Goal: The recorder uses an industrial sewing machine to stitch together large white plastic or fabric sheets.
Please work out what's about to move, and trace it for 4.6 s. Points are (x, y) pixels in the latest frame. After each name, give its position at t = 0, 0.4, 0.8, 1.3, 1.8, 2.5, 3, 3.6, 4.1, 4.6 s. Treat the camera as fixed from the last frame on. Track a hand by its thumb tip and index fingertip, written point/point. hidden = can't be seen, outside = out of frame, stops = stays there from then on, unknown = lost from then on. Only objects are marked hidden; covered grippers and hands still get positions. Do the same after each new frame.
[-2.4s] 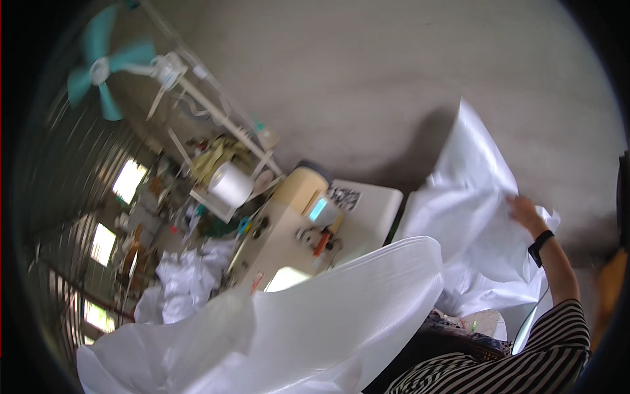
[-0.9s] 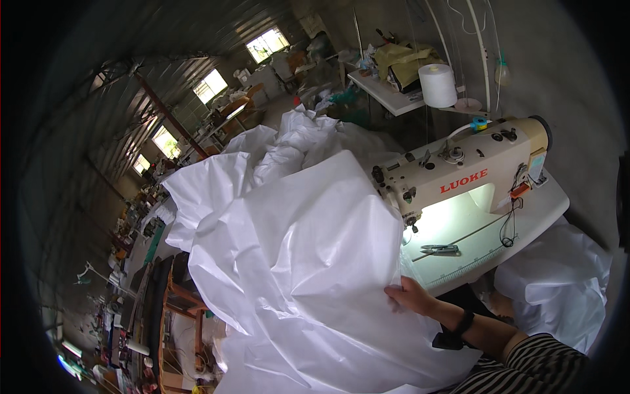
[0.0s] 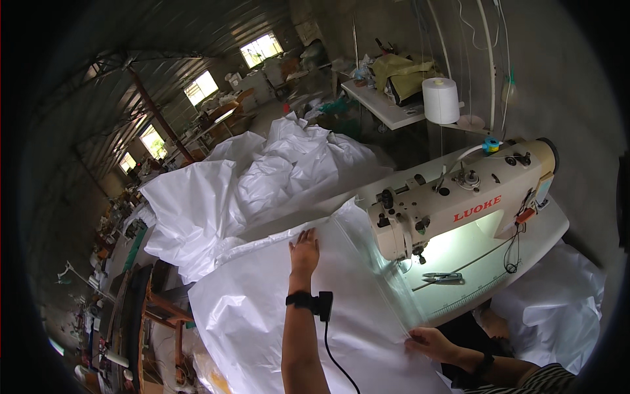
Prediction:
large white woven plastic sheet: (310, 310) (301, 283) (307, 293) (310, 334) (330, 357) (342, 363) (338, 359) (328, 363) (329, 349) (331, 344)
left hand: (319, 241)/(313, 228) (341, 205)/(337, 202) (351, 220)/(349, 216) (368, 261)/(364, 258) (389, 279)/(384, 280) (397, 281)/(403, 275) (399, 280)/(403, 277) (394, 287)/(396, 280) (409, 293)/(402, 272) (409, 289)/(401, 272)
right hand: (407, 345)/(404, 340) (416, 349)/(417, 347) (418, 353)/(426, 342) (406, 364)/(403, 362) (425, 355)/(424, 356) (436, 356)/(432, 332) (426, 340)/(426, 331) (428, 345)/(420, 329) (426, 334)/(420, 320) (423, 328)/(419, 313)

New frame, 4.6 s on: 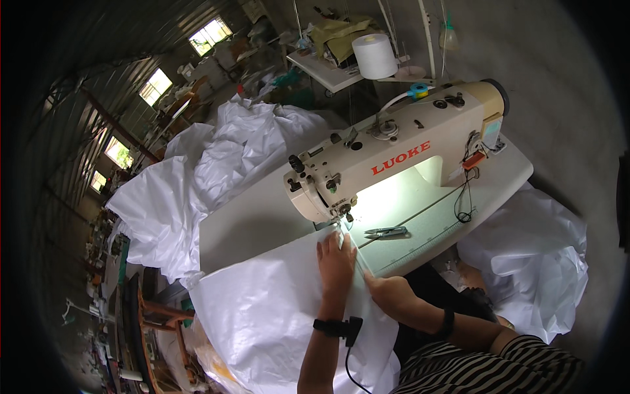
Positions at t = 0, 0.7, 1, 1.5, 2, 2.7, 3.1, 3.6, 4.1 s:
large white woven plastic sheet: (288, 313) (287, 313) (286, 313) (287, 312) (289, 315) (292, 316) (289, 309) (294, 325) (300, 334)
left hand: (356, 250)/(345, 234) (354, 248)/(345, 231) (357, 254)/(349, 236) (357, 260)/(352, 242) (352, 258)/(347, 239) (370, 361)/(349, 354) (343, 363)/(335, 355) outside/(368, 391) outside
right hand: (376, 287)/(369, 273) (355, 208)/(359, 209) (354, 207)/(358, 208) (354, 207)/(359, 209) (374, 245)/(382, 244) (392, 315)/(392, 308) (390, 324)/(391, 317) (396, 373)/(393, 369) outside

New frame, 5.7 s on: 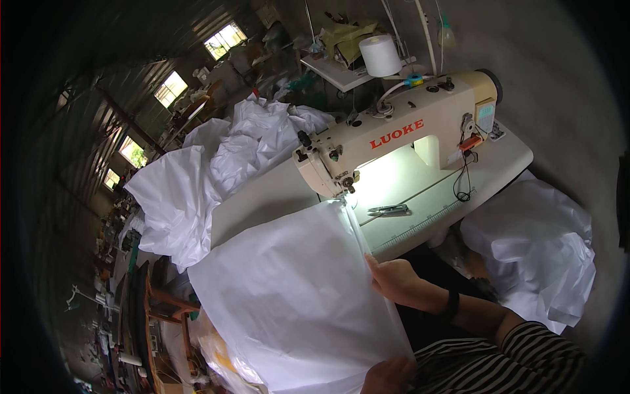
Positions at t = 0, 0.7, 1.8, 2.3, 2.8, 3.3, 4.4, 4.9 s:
large white woven plastic sheet: (300, 295) (283, 282) (297, 282) (296, 275) (289, 275) (291, 278) (299, 290) (295, 299)
left hand: (409, 371)/(408, 371) (368, 288)/(371, 286) (259, 253)/(255, 246) (361, 337)/(355, 328) (317, 333)/(310, 326) (325, 309)/(311, 309) (370, 388)/(372, 383) outside/(347, 389)
right hand: (376, 284)/(369, 257) (364, 255)/(359, 240) (367, 254)/(362, 237) (395, 314)/(392, 309) (386, 323)/(386, 318) (363, 325)/(361, 321) outside (405, 387)/(397, 383)

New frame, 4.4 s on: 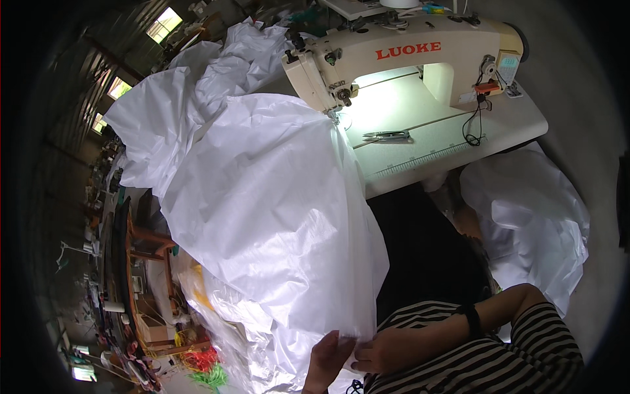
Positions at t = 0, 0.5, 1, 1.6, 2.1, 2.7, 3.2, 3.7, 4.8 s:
large white woven plastic sheet: (281, 217) (274, 226) (278, 216) (275, 200) (263, 178) (275, 186) (276, 189) (281, 184) (282, 190)
left hand: (350, 342)/(351, 335) (324, 350)/(325, 342) (367, 337)/(373, 332) (388, 337)/(388, 333) (369, 260)/(372, 252) (361, 256)/(353, 241) (367, 260)/(366, 253) (396, 260)/(390, 262) (354, 277)/(344, 271)
right hand: (372, 365)/(357, 363) (387, 347)/(380, 341) (393, 360)/(375, 359) (364, 202)/(362, 178) (360, 181)/(354, 156) (380, 270)/(382, 260) (383, 297)/(391, 290) (389, 230)/(381, 219) (407, 233)/(395, 208)

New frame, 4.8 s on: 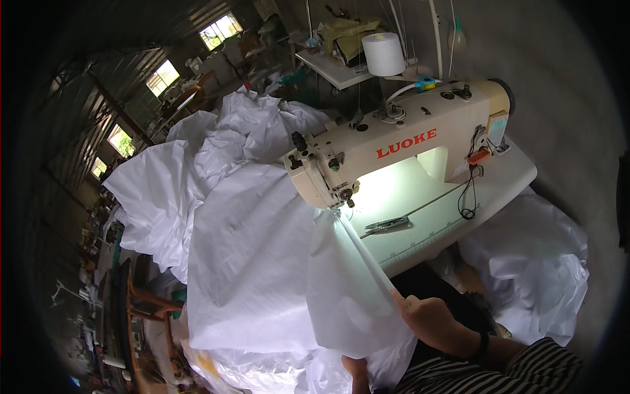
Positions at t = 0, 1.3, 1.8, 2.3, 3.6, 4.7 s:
large white woven plastic sheet: (285, 276) (279, 273) (274, 272) (276, 280) (260, 273) (258, 289)
left hand: (360, 346)/(350, 342) (258, 323)/(265, 329) (256, 289)/(261, 296) (367, 317)/(335, 303) (351, 370)/(352, 344) (182, 283)/(170, 268)
right hand: (409, 311)/(396, 291) (363, 263)/(354, 242) (354, 245)/(344, 225) (361, 263)/(352, 242) (352, 319)/(344, 325) (390, 324)/(384, 326)

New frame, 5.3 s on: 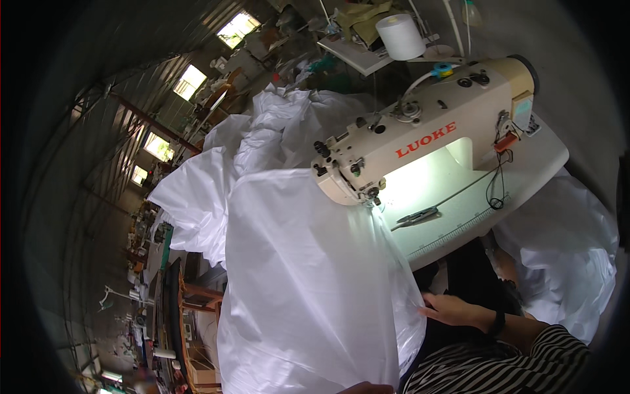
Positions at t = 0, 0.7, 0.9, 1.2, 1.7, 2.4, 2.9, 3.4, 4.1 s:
large white woven plastic sheet: (315, 281) (334, 298) (331, 294) (324, 289) (322, 291) (324, 291) (323, 290) (320, 290) (318, 285)
left hand: outside (338, 319)/(320, 298) (358, 298)/(358, 283) (375, 246)/(377, 238) (388, 253)/(383, 233) (382, 242)/(379, 226) (379, 242)/(379, 228) (374, 241)/(374, 219) (374, 240)/(379, 226)
right hand: (420, 307)/(419, 304) (424, 330)/(428, 338) (420, 335)/(427, 341) (422, 332)/(428, 333) (415, 283)/(417, 280) (394, 242)/(399, 233) (385, 238)/(389, 234) (393, 242)/(389, 230) (400, 265)/(388, 254)

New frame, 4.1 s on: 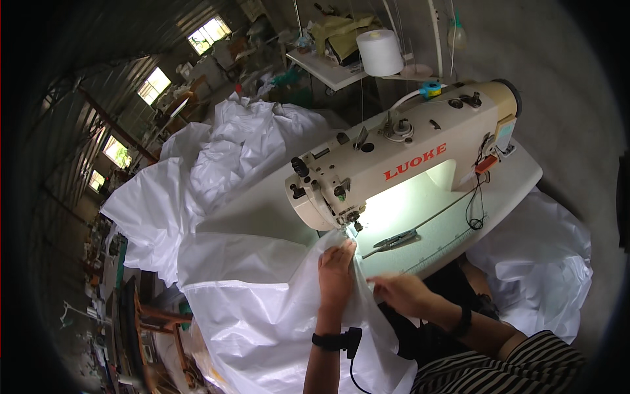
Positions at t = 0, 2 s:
large white woven plastic sheet: (290, 310) (300, 321)
left hand: (348, 261)/(354, 246) (391, 349)/(376, 334)
right hand: (380, 287)/(366, 275) (400, 386)/(389, 379)

